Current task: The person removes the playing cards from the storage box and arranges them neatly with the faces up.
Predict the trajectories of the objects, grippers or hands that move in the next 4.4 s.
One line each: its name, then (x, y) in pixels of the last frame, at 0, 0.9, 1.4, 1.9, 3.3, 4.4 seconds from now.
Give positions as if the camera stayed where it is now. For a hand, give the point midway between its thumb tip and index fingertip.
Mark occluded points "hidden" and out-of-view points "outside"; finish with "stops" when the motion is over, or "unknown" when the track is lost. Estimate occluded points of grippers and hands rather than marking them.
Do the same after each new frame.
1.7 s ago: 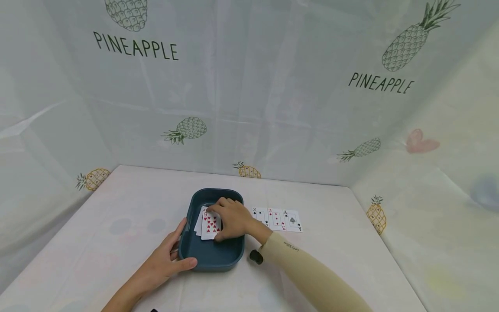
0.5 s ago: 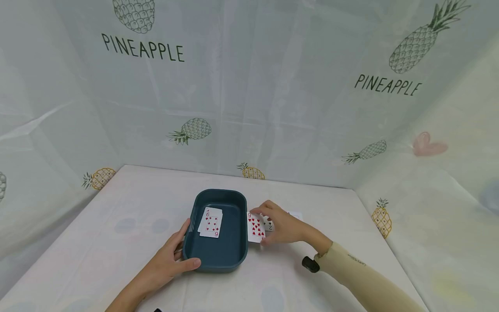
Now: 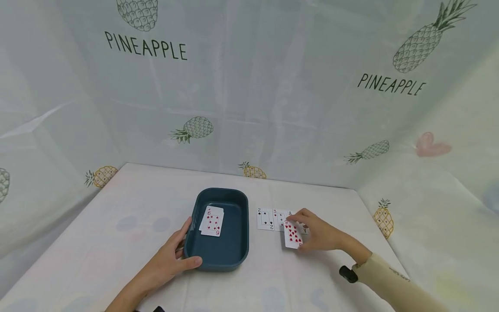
ten of hearts playing card: (293, 235) (318, 228) (313, 223) (313, 224) stops
right hand: (295, 237) (321, 232) (315, 228) (315, 229) (292, 207) (224, 215)

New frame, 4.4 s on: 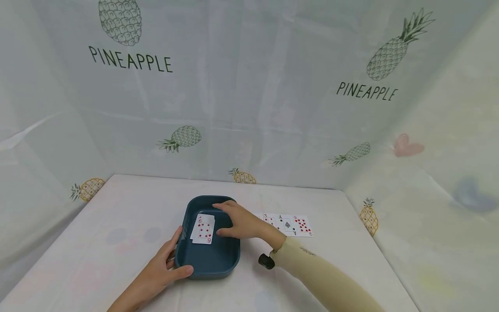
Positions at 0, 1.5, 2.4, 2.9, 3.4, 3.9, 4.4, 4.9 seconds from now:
six of diamonds playing card: (203, 229) (203, 230) (204, 226) (220, 223) (254, 221) (288, 226) (312, 226) (316, 226)
right hand: (214, 221) (202, 231) (203, 229) (218, 225) (255, 223) (290, 228) (315, 229) (320, 232)

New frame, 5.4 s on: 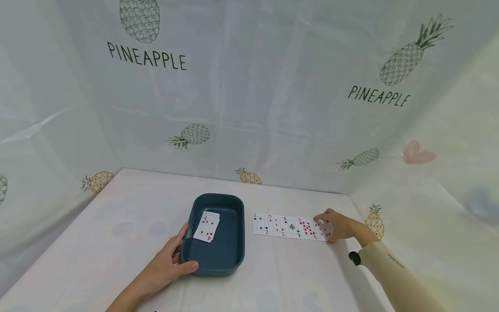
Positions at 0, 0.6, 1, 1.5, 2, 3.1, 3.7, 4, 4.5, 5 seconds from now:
right hand: (325, 236) (326, 234) (315, 224) (278, 212) (240, 210) (205, 224) stops

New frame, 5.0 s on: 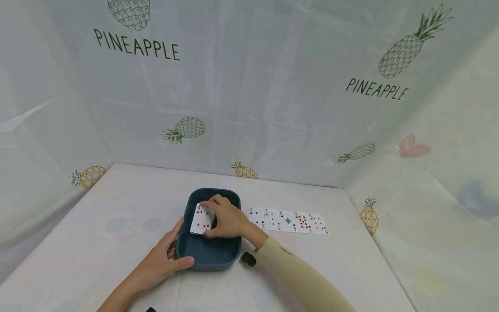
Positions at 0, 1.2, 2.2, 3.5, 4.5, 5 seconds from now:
four of diamonds playing card: (202, 219) (257, 225) (261, 242) (260, 242) (259, 246) (259, 246)
right hand: (200, 221) (258, 228) (262, 246) (262, 249) (262, 235) (256, 220)

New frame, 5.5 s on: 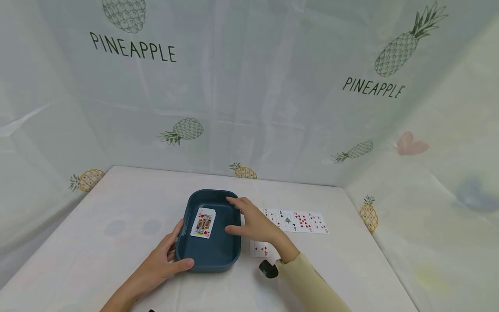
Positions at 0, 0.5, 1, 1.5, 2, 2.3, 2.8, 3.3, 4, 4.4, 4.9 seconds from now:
king of hearts playing card: (203, 223) (203, 223) (202, 223) (202, 224) (204, 225) (205, 225) (204, 223) (218, 224) (260, 230) (277, 242) (279, 245)
right hand: (226, 215) (207, 222) (202, 226) (202, 227) (203, 228) (204, 228) (203, 225) (217, 227) (262, 234) (279, 247) (281, 250)

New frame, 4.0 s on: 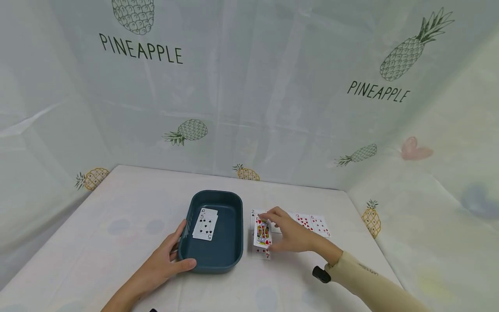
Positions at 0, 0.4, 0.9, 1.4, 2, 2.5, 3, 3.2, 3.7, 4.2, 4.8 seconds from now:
king of hearts playing card: (263, 231) (279, 244) (281, 247) (279, 246) (278, 246) (278, 249) (278, 249) (278, 249) hidden hidden hidden
right hand: (264, 235) (281, 249) (284, 252) (281, 251) (280, 250) (268, 236) (240, 225) (230, 222) (208, 222) (203, 227) (203, 229)

